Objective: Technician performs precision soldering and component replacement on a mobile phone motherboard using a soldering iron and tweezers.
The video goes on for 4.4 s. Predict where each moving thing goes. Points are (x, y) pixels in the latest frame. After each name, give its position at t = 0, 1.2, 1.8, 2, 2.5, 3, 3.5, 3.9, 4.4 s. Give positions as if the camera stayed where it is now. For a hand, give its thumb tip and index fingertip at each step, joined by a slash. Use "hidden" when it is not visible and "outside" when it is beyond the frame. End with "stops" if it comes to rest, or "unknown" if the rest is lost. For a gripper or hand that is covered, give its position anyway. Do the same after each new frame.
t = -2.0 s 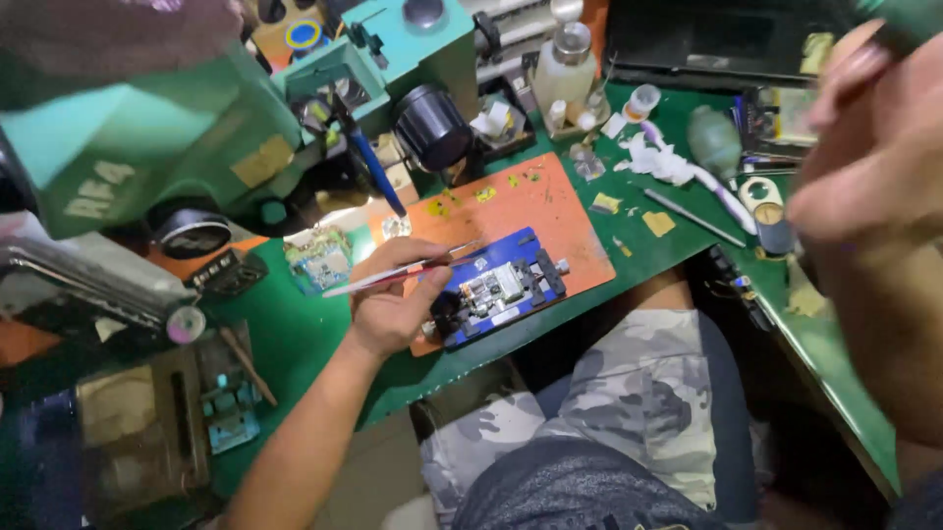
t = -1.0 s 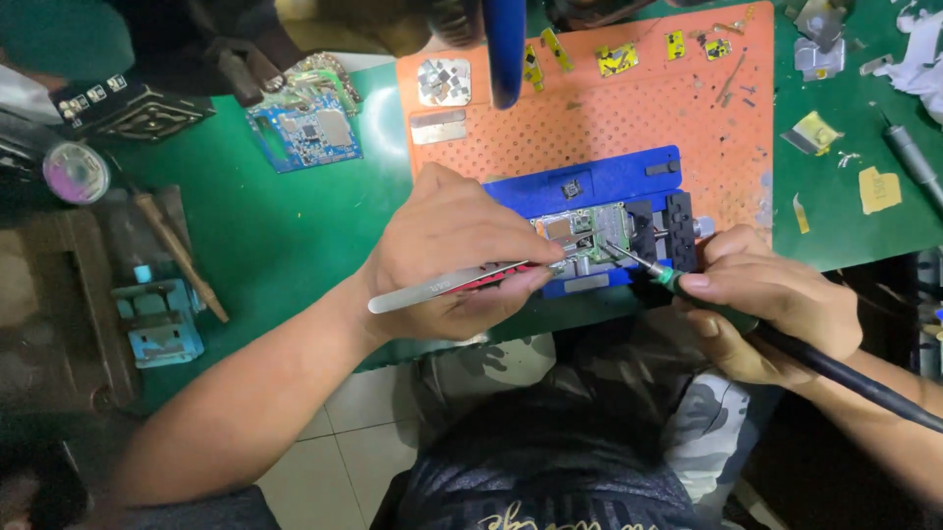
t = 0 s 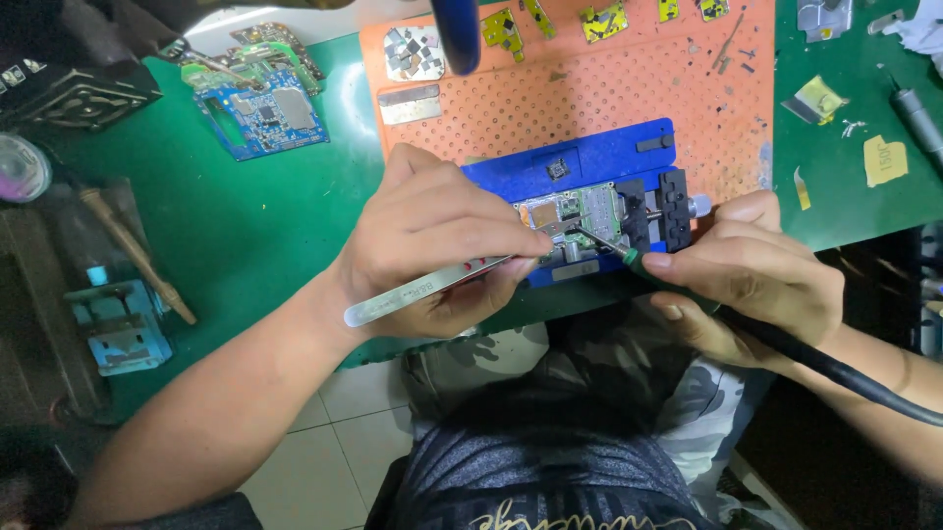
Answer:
silver tweezers with red grip: (449, 275) (451, 280) (448, 282) (447, 284) (441, 284) (429, 278) stops
left hand: (529, 249)/(545, 246) (527, 251)/(544, 249) (532, 249)/(547, 246) (530, 248)/(545, 249) (519, 251)/(541, 251) (511, 248)/(524, 244) (493, 254)/(518, 243) stops

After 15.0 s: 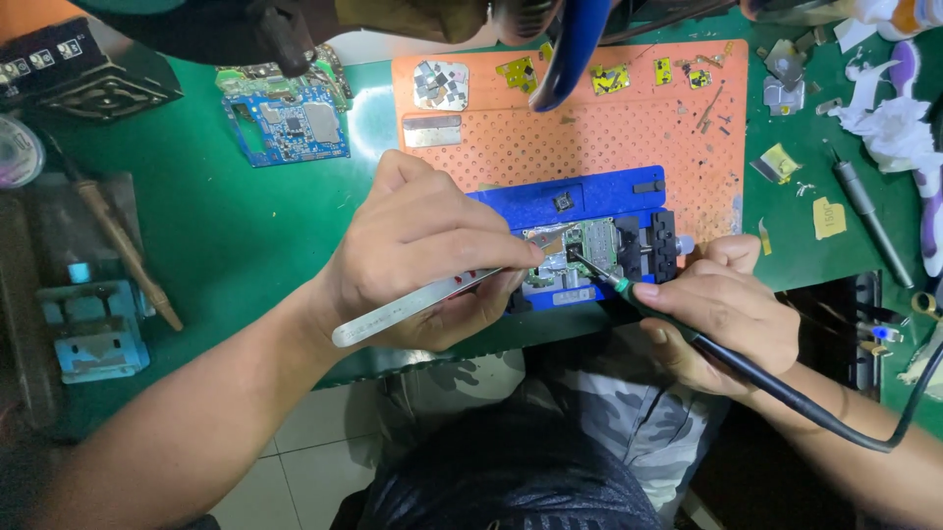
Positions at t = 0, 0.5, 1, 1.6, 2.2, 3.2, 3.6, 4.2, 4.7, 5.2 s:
green and black soldering iron: (697, 339) (704, 339) (700, 338) (702, 344) (699, 337) (707, 343) (706, 342) (702, 341) (697, 343) (848, 293)
right hand: (647, 328)/(645, 298) (646, 322)/(652, 306) (640, 311)/(649, 309) (643, 322)/(647, 312) (639, 316)/(641, 306) (646, 322)/(649, 308) (649, 319)/(650, 307) (644, 319)/(646, 309) (634, 314)/(640, 310) (823, 281)/(789, 254)

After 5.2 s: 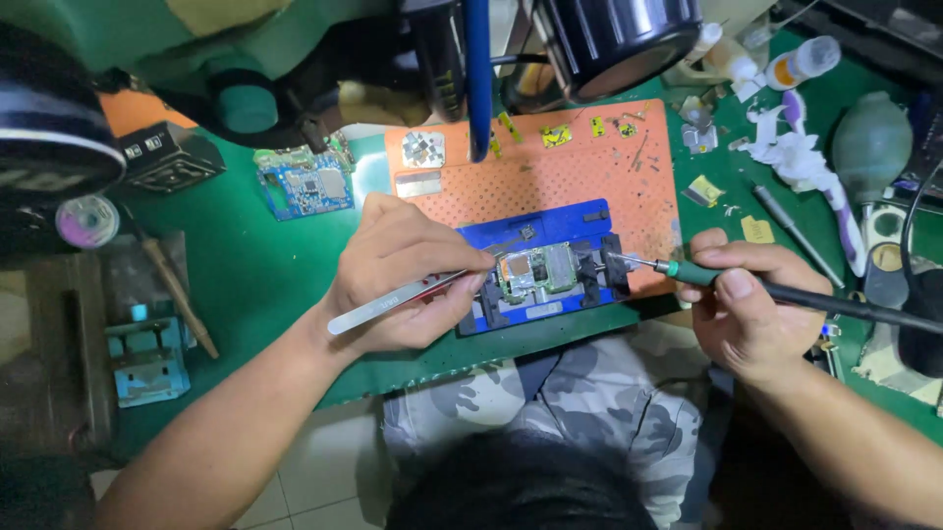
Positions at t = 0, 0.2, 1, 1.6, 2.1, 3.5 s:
green and black soldering iron: (751, 286) (813, 290) (750, 326) (740, 326) (740, 331) (775, 298)
left hand: (482, 271)/(485, 265) (482, 269)/(484, 263) (485, 268)/(481, 263) (484, 268)/(481, 266) (483, 269)/(480, 266) (475, 279)/(464, 271)
right hand: (730, 277)/(706, 259) (795, 277)/(772, 255) (721, 316)/(724, 292) (706, 312)/(712, 289) (708, 315)/(706, 298) (798, 315)/(775, 288)

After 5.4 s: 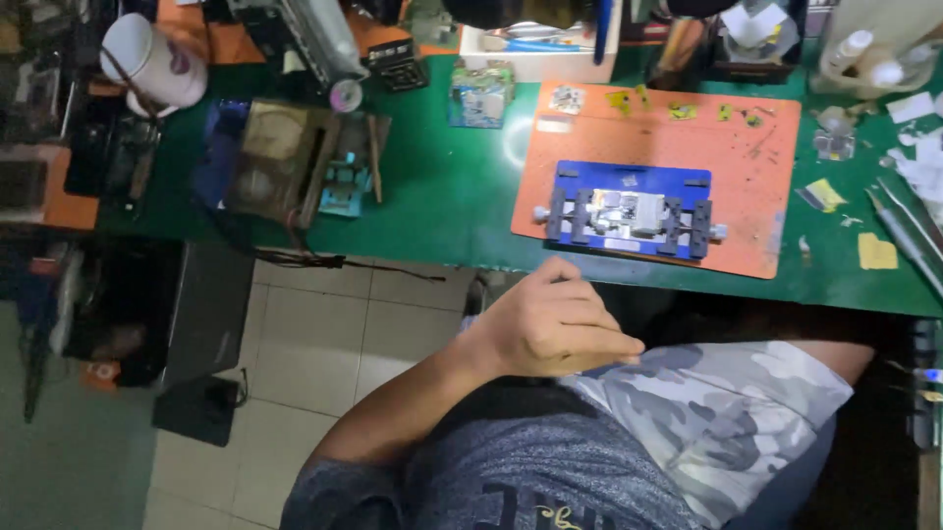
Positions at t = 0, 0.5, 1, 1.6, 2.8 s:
green and black soldering iron: hidden hidden hidden (763, 308) (704, 273)
desoldering wick spool: (346, 96) (346, 96) (344, 101) (610, 244) (631, 243)
left hand: (640, 351)/(640, 348) (355, 123)/(351, 99) (343, 117)/(332, 95) (606, 268)/(613, 263) (612, 260)/(624, 269)

